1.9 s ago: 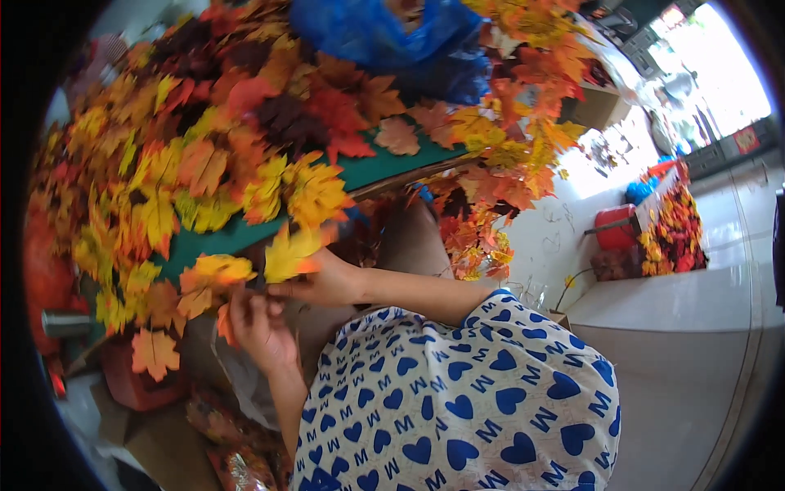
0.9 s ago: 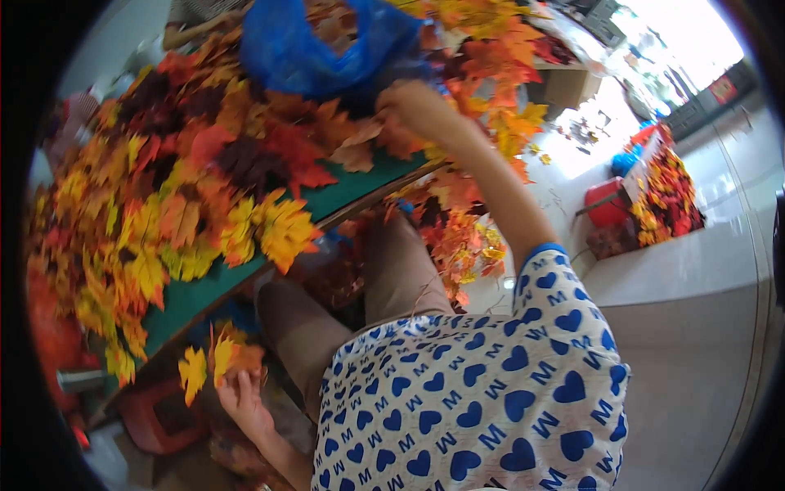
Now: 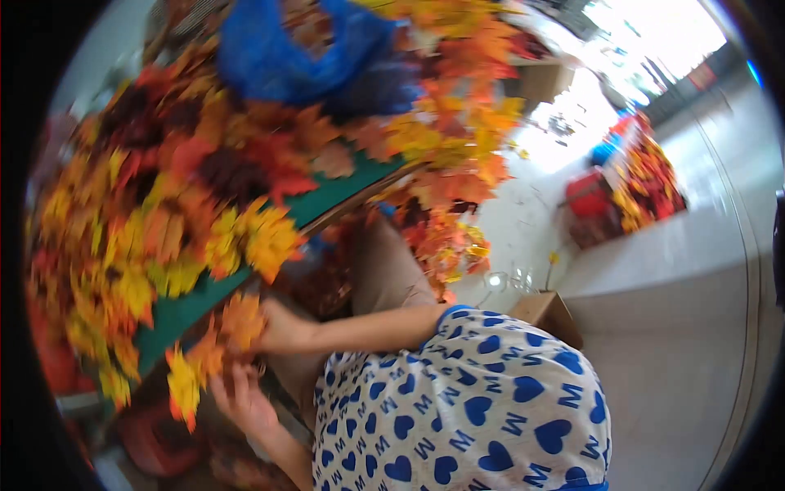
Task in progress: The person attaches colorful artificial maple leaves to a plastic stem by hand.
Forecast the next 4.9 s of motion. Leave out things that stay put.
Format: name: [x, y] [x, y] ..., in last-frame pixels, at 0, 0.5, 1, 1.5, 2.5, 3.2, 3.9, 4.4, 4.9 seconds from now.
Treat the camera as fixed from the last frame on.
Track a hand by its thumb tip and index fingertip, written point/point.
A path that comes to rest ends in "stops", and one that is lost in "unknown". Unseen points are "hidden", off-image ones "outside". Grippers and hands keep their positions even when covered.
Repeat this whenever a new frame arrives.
plastic stem with maple leaves: [202, 366] [215, 344] [217, 346] [222, 344] [198, 392] [218, 377] [229, 360] [213, 364] [213, 363]
pale orange maple leaf: [243, 322] [260, 308] [259, 315] [256, 314] [204, 364] [214, 358] [238, 346] [210, 343] [205, 344]
orange two-leaf sprig: hidden hidden hidden hidden [211, 216] [211, 216] [210, 213] [209, 255] [235, 296]
left hand: [240, 368]/[222, 351] [248, 353]/[233, 334] [248, 351]/[235, 337] [246, 350]/[232, 337] [208, 380]/[206, 378] [234, 368]/[234, 357] [243, 357]/[240, 344] [242, 347]/[231, 339] [241, 343]/[230, 335]
right hand: [241, 348]/[233, 329] [250, 337]/[247, 327] [253, 341]/[250, 334] [256, 339]/[254, 333] [253, 389]/[240, 380] [243, 363]/[239, 361] [200, 187]/[191, 186] [212, 279]/[215, 267] [240, 316]/[238, 310]

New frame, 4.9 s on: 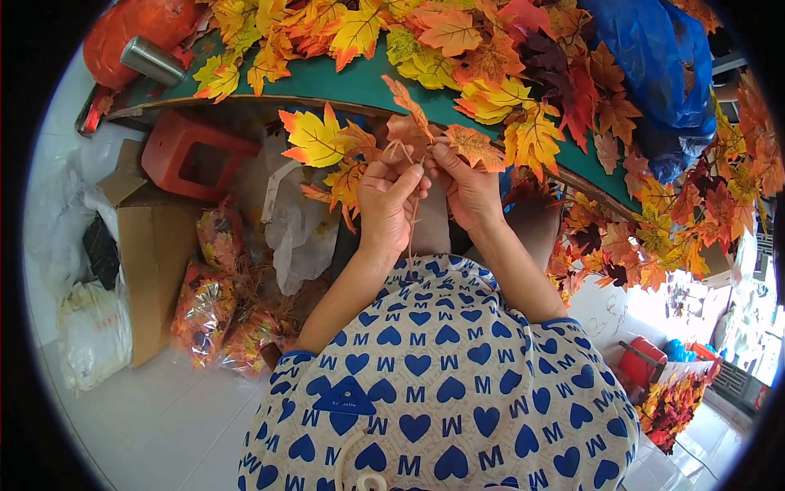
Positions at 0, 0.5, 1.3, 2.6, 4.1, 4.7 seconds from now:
plastic stem with maple leaves: [362, 153] [367, 154] [367, 170] [364, 153] [373, 147] [374, 148]
orange two-leaf sprig: [444, 130] [442, 133] [368, 161] [330, 140] [358, 128] [361, 131]
red and purple leaf sprig: [527, 27] [527, 27] [527, 27] [433, 135] [413, 131] [422, 134]
left hand: [416, 167]/[408, 151] [416, 165]/[410, 146] [372, 187]/[380, 183] [387, 172]/[381, 149] [405, 172]/[403, 155] [407, 174]/[405, 158]
right hand: [439, 148]/[439, 142] [431, 156]/[435, 145] [503, 99]/[502, 83] [439, 137]/[438, 140] [421, 156]/[418, 165] [421, 161]/[416, 170]

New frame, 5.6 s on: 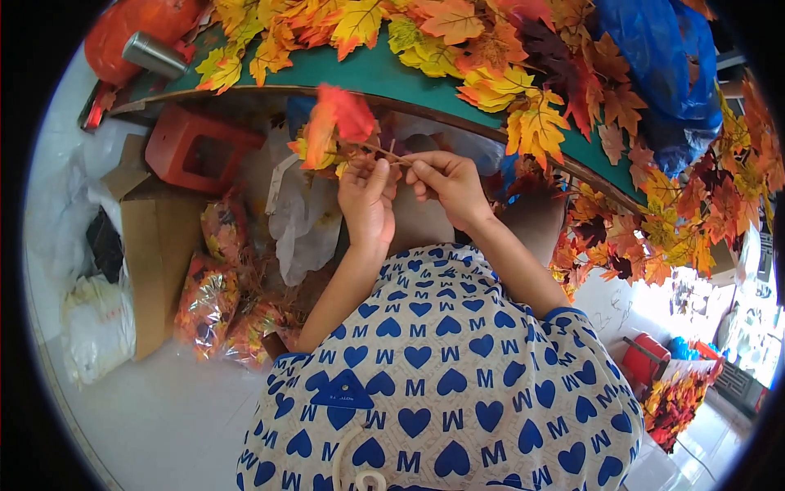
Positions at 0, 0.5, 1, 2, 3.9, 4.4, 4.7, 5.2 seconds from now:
plastic stem with maple leaves: [353, 141] [355, 146] [282, 131] [355, 153] [341, 153] [348, 151] [354, 155] [351, 159]
orange two-leaf sprig: [319, 133] [315, 127] [237, 88] [379, 135] [380, 144] [386, 143] [393, 150] [396, 151]
red and purple leaf sprig: [353, 118] [354, 120] [284, 103] [353, 151] [343, 153] [347, 154] [354, 157] [355, 156]
bunch of yellow-green leaves: [424, 48] [424, 48] [424, 48] [424, 48] [408, 2] outside [424, 24] [447, 76]
left hand: [381, 162]/[372, 154] [385, 193]/[393, 182] [293, 165]/[297, 158] [349, 170]/[353, 164] [343, 174]/[347, 172] [346, 174]/[349, 169] [352, 175]/[357, 172] [355, 176]/[360, 171]
right hand: [417, 163]/[404, 159] [405, 191]/[401, 196] [544, 152]/[532, 152] [470, 62]/[465, 57] [433, 34]/[435, 31] outside [472, 52]/[455, 33] [434, 15]/[437, 9]

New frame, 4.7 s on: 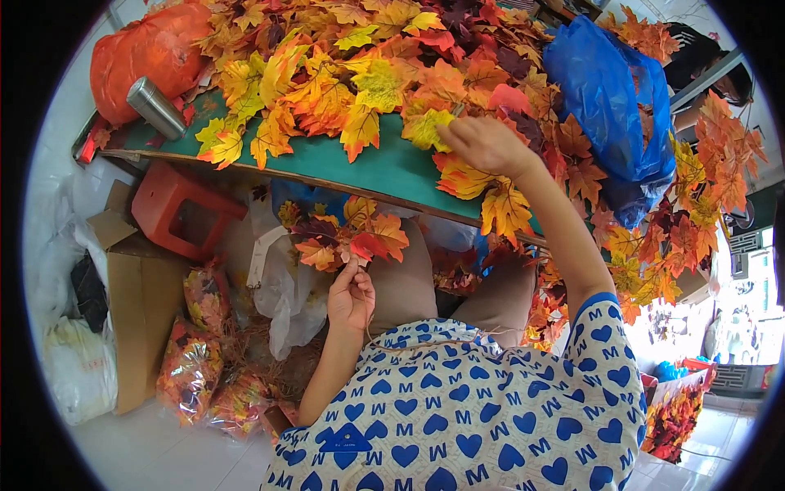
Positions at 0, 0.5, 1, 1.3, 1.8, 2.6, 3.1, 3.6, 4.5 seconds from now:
plastic stem with maple leaves: [351, 239] [348, 243] [349, 242] [356, 239] [367, 241] [348, 239] [353, 236] stops
orange two-leaf sprig: [386, 236] [389, 236] [391, 237] [397, 230] [416, 246] hidden hidden hidden hidden
red and purple leaf sprig: [351, 242] [352, 240] [352, 241] [356, 238] [366, 229] [340, 225] [344, 222] [357, 217] [349, 219]
bunch of yellow-green leaves: [420, 120] [440, 170] stops
yellow two-leaf sprig: hidden hidden [428, 133] [446, 122] [391, 192] [397, 228] [403, 229] [402, 232] [412, 242]
left hand: [350, 259]/[353, 255] [352, 259]/[356, 254] [352, 261]/[357, 253] [353, 261]/[360, 252] [372, 261]/[373, 245] [391, 264]/[385, 247] [393, 261]/[385, 248] [390, 270]/[384, 244] [384, 273]/[376, 244]
right hand: [460, 145]/[446, 129] [432, 115]/[434, 108] [454, 134]/[455, 126] [471, 102]/[472, 101] [430, 196]/[421, 190] [404, 250]/[401, 245] [404, 252]/[398, 252] [401, 258]/[394, 258] [396, 268]/[395, 258]

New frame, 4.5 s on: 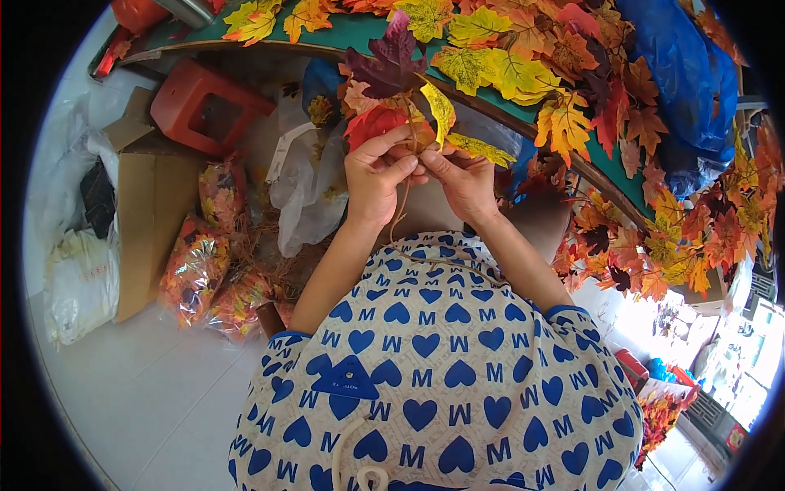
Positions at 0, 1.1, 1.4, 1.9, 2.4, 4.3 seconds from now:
plastic stem with maple leaves: [390, 117] [400, 113] [384, 115] [386, 122] [419, 115] [365, 124]
red and purple leaf sprig: [385, 92] [406, 89] [366, 92] [338, 61] [362, 71] [393, 120]
yellow two-leaf sprig: [454, 130] [430, 158] [447, 140] [395, 119] [418, 132] [316, 125]
left hand: [416, 157]/[412, 125] [404, 158]/[412, 147] [397, 158]/[396, 132] [383, 149]/[378, 135] [416, 166]/[410, 140] [404, 175]/[382, 133]
right hand: [430, 156]/[431, 144] [428, 171]/[423, 163] [419, 176]/[410, 153] [459, 151]/[459, 150] [450, 148]/[448, 142] outside

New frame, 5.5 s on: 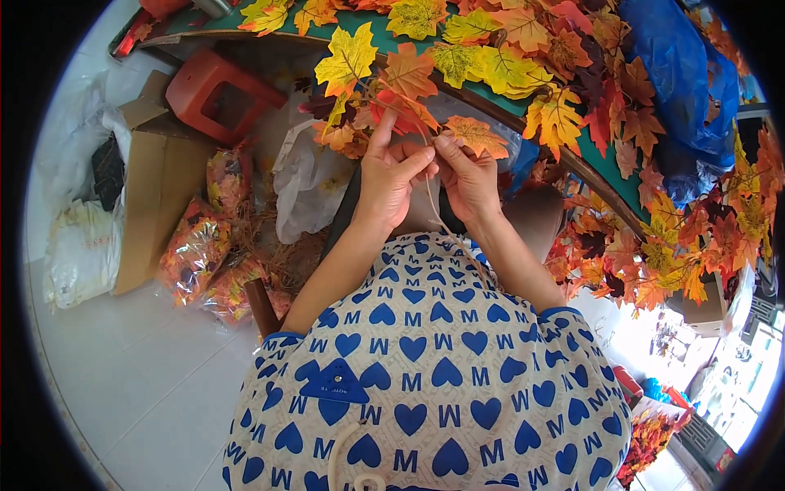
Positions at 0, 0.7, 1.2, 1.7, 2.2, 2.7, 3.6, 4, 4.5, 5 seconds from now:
plastic stem with maple leaves: [383, 104] [363, 107] [384, 120] [385, 108] [385, 120] [393, 125] [382, 128] [380, 128] [387, 123] [389, 120]
yellow two-leaf sprig: [345, 68] [312, 94] [361, 94] [365, 87] [370, 93] stops
orange maple leaf: [475, 136] [429, 114] [425, 100] [421, 104] [437, 114] [448, 119] [385, 140] [383, 140] [385, 135] [413, 109]
red and purple leaf sprig: hidden [599, 101] [599, 101] [597, 88] [611, 80] [674, 38] [455, 114] [455, 115] [455, 124] [420, 153]
left hand: [431, 152]/[400, 104] [391, 133]/[371, 113] [403, 151]/[420, 145] [394, 147]/[406, 125] [418, 161]/[423, 129] [447, 165]/[448, 131] [451, 153]/[441, 121] [452, 155]/[443, 122] [445, 154]/[441, 128] [426, 158]/[421, 129]
right hand: [444, 141]/[448, 130] [414, 188]/[411, 183] [436, 167]/[423, 169] [617, 90]/[615, 65] [644, 71]/[639, 63] [690, 57]/[692, 54] [469, 143]/[469, 138] [467, 144]/[466, 140] [457, 148]/[462, 148] [436, 164]/[446, 148]

